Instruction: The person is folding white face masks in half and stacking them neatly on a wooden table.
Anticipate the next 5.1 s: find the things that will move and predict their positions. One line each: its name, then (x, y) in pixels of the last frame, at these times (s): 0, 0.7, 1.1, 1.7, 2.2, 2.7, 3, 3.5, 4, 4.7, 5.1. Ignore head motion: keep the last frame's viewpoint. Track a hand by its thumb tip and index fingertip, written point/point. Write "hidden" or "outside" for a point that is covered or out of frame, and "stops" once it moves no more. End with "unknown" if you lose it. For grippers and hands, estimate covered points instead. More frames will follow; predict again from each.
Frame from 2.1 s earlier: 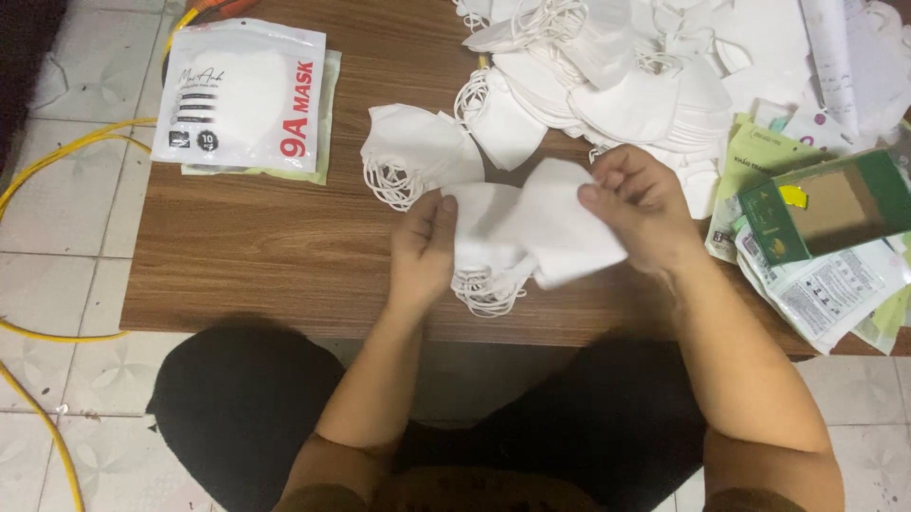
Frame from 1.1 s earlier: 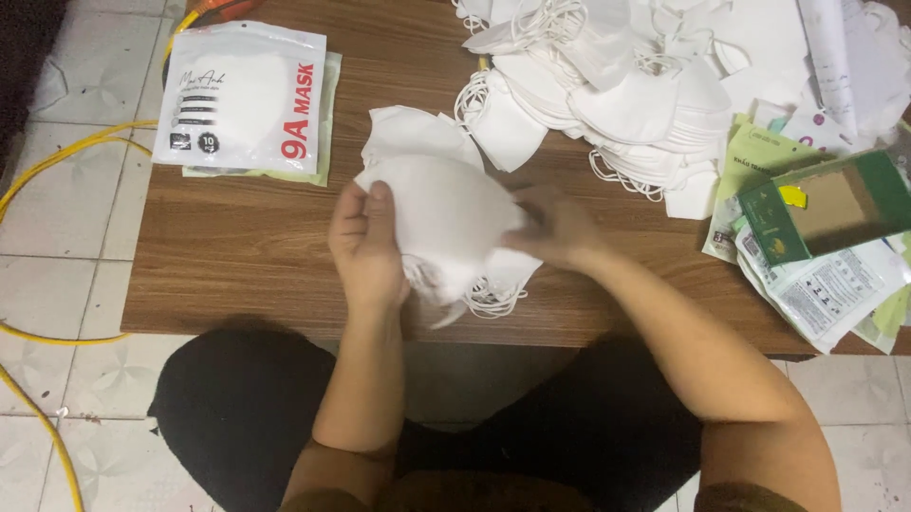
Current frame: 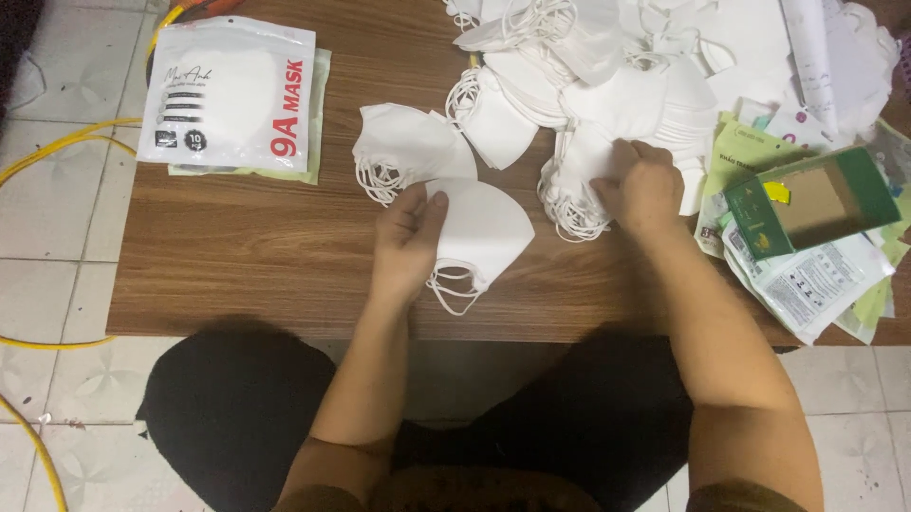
white face mask: (588, 174) (535, 226) (511, 241) (491, 229) (494, 229) (492, 230) (485, 226) hidden hidden hidden hidden
white face mask: hidden hidden hidden hidden (584, 173) (583, 171) (587, 178) (511, 237) (497, 230) stops
left hand: (440, 199)/(450, 188) (453, 198)/(461, 192) (461, 201)/(474, 194) (461, 202)/(468, 191) (463, 204)/(467, 193) (459, 201)/(467, 194) (458, 201)/(464, 191) (461, 201)/(470, 194) (461, 203)/(466, 190) stops
right hand: (600, 183)/(619, 145) (547, 202)/(553, 188) (515, 216)/(520, 209) (592, 160)/(601, 145) (599, 184)/(617, 151) (602, 182)/(609, 163) (603, 164)/(610, 150) (516, 209)/(519, 206) (522, 201)/(523, 192) (593, 185)/(608, 152) (595, 190)/(608, 158)

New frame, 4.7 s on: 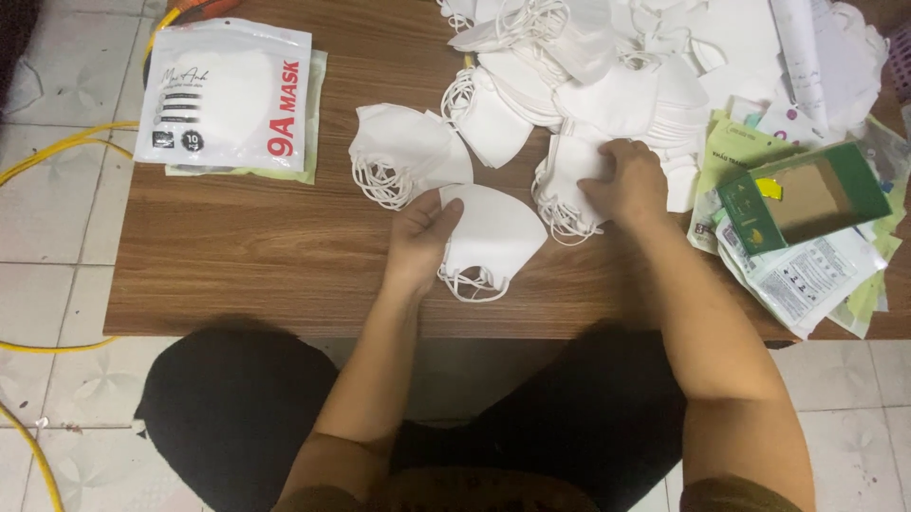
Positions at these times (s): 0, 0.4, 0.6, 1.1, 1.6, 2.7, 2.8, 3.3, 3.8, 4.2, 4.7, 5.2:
white face mask: (495, 230) (493, 230) (492, 228) (491, 227) (473, 222) hidden hidden hidden hidden hidden hidden hidden
white face mask: (576, 171) (576, 171) (576, 171) (580, 175) (544, 213) (495, 230) (495, 230) (486, 224) hidden hidden hidden hidden
white face mask: hidden hidden hidden hidden hidden (579, 170) (580, 171) (578, 180) (511, 241) (500, 233) (500, 235) (493, 229)
right hand: (590, 185)/(605, 152) (592, 190)/(605, 158) (597, 185)/(605, 162) (602, 185)/(603, 145) (554, 196)/(556, 186) (594, 190)/(609, 154) (596, 188)/(607, 157) (597, 161)/(606, 151) (510, 216)/(514, 213) (569, 177)/(569, 170) (600, 189)/(610, 161) (602, 153)/(616, 146)

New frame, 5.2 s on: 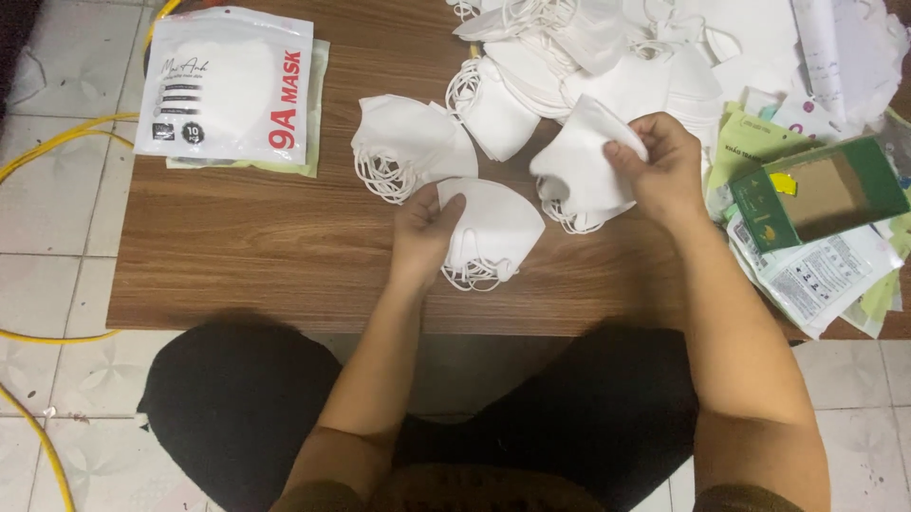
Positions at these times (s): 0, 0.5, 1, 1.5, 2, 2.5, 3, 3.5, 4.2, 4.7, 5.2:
bunch of folded white masks: (490, 230) (489, 240) (498, 237) (500, 241) (495, 236) (486, 254) (490, 246) (474, 242) (484, 252) (498, 244) (497, 244)
white face mask: (587, 159) (515, 230) (508, 231) (508, 235) (501, 227) hidden hidden hidden hidden hidden hidden
white face mask: hidden hidden hidden (582, 172) (589, 174) (526, 232) (508, 229) (536, 233) (517, 235) (508, 237) (507, 233)
left hand: (459, 197)/(458, 188) (463, 198)/(462, 190) (471, 202)/(458, 168) (478, 222)/(483, 204) (470, 216)/(480, 202) (477, 201)/(483, 201) (466, 194)/(481, 197) (463, 196)/(476, 199) (477, 201)/(479, 205) (476, 208)/(477, 210) (482, 208)/(480, 202)
right hand: (607, 145)/(621, 137) (518, 209)/(524, 205) (546, 178)/(545, 175) (601, 184)/(609, 164) (612, 158)/(622, 145) (537, 208)/(540, 190) (529, 200)/(532, 194) (545, 196)/(542, 182) (527, 202)/(524, 195) (597, 178)/(625, 136) (602, 181)/(630, 143)

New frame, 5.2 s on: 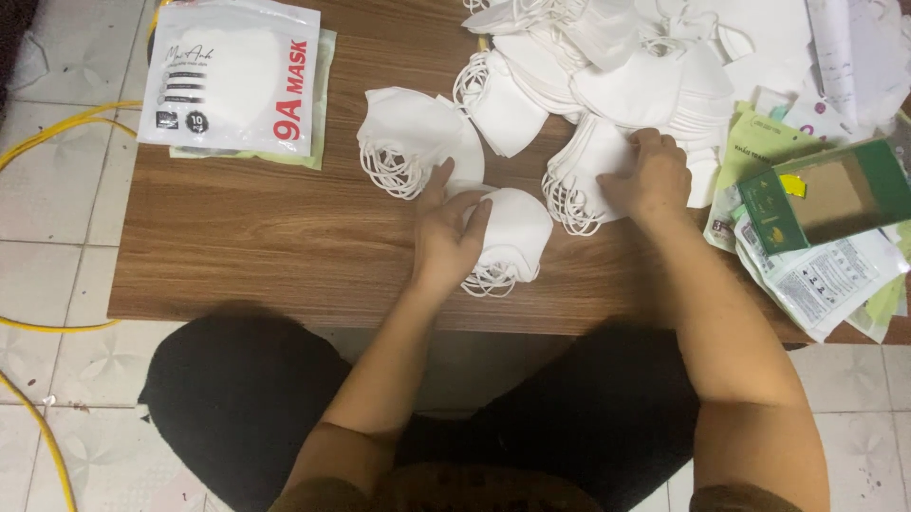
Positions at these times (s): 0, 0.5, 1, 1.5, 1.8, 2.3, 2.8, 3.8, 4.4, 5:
bunch of folded white masks: (503, 242) (497, 233) (491, 227) (485, 243) (491, 248) (485, 226) (499, 242) (499, 231) stops
white face mask: (512, 230) (505, 221) (495, 213) hidden hidden hidden hidden hidden hidden hidden
white face mask: (595, 164) (596, 165) (606, 176) (535, 226) (529, 233) (562, 211) (522, 232) (508, 221) (507, 222) (499, 220)
left hand: (488, 204)/(486, 199) (463, 190)/(473, 194) (454, 191)/(460, 178) (472, 192)/(483, 187) (480, 196)/(489, 191) (456, 184)/(466, 177) (480, 199)/(485, 189) (454, 189)/(457, 172) stops
right hand: (608, 181)/(637, 143) (620, 164)/(634, 153) (640, 149)/(650, 127) (548, 197)/(555, 178) (538, 203)/(544, 190) (572, 179)/(580, 169) (525, 207)/(532, 205) (626, 175)/(635, 157) (612, 173)/(629, 146) (623, 150)/(637, 138)

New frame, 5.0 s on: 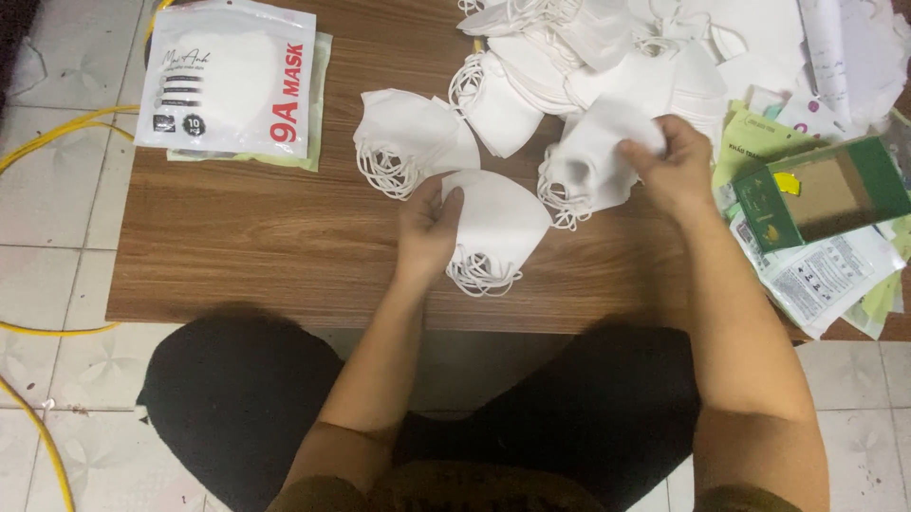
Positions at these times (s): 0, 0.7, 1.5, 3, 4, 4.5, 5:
white face mask: (601, 154) (508, 220) (508, 223) (507, 224) hidden hidden hidden
white face mask: hidden (591, 149) (581, 160) (579, 165) (514, 226) (510, 224) (507, 225)
white face mask: hidden hidden hidden hidden (591, 154) (575, 168) (577, 169)
left hand: (459, 191)/(461, 174) (460, 191)/(466, 182) (467, 196)/(469, 187) (468, 198)/(471, 189) (467, 192)/(471, 186) (476, 208)/(457, 157) (467, 211)/(485, 206)
right hand: (621, 150)/(635, 138) (521, 199)/(526, 203) (598, 176)/(620, 152) (598, 171)/(617, 149) (518, 210)/(523, 198) (594, 187)/(611, 164) (603, 167)/(610, 150)

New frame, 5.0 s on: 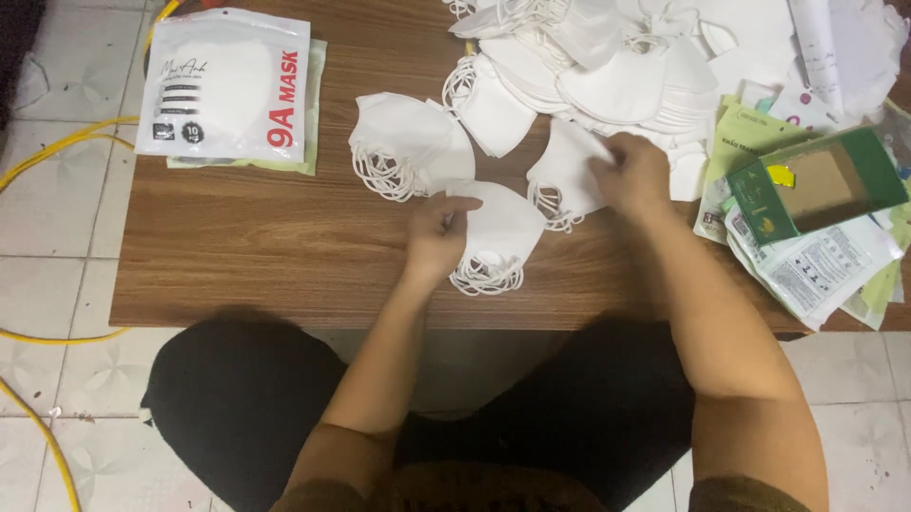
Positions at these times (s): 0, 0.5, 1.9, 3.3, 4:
bunch of folded white masks: (494, 236) (486, 253) (488, 245) stops
white face mask: (571, 168) (522, 214) hidden hidden hidden
white face mask: hidden (573, 142) (534, 221) (503, 229) hidden
white face mask: hidden hidden (568, 139) (588, 141) (519, 227)
left hand: (462, 212)/(480, 207) (464, 194)/(478, 198) (463, 194)/(473, 188) (460, 193)/(471, 189) (447, 190)/(466, 189)
right hand: (596, 166)/(604, 148) (542, 192)/(544, 178) (546, 183)/(550, 178) (621, 139)/(631, 132) (542, 199)/(550, 187)

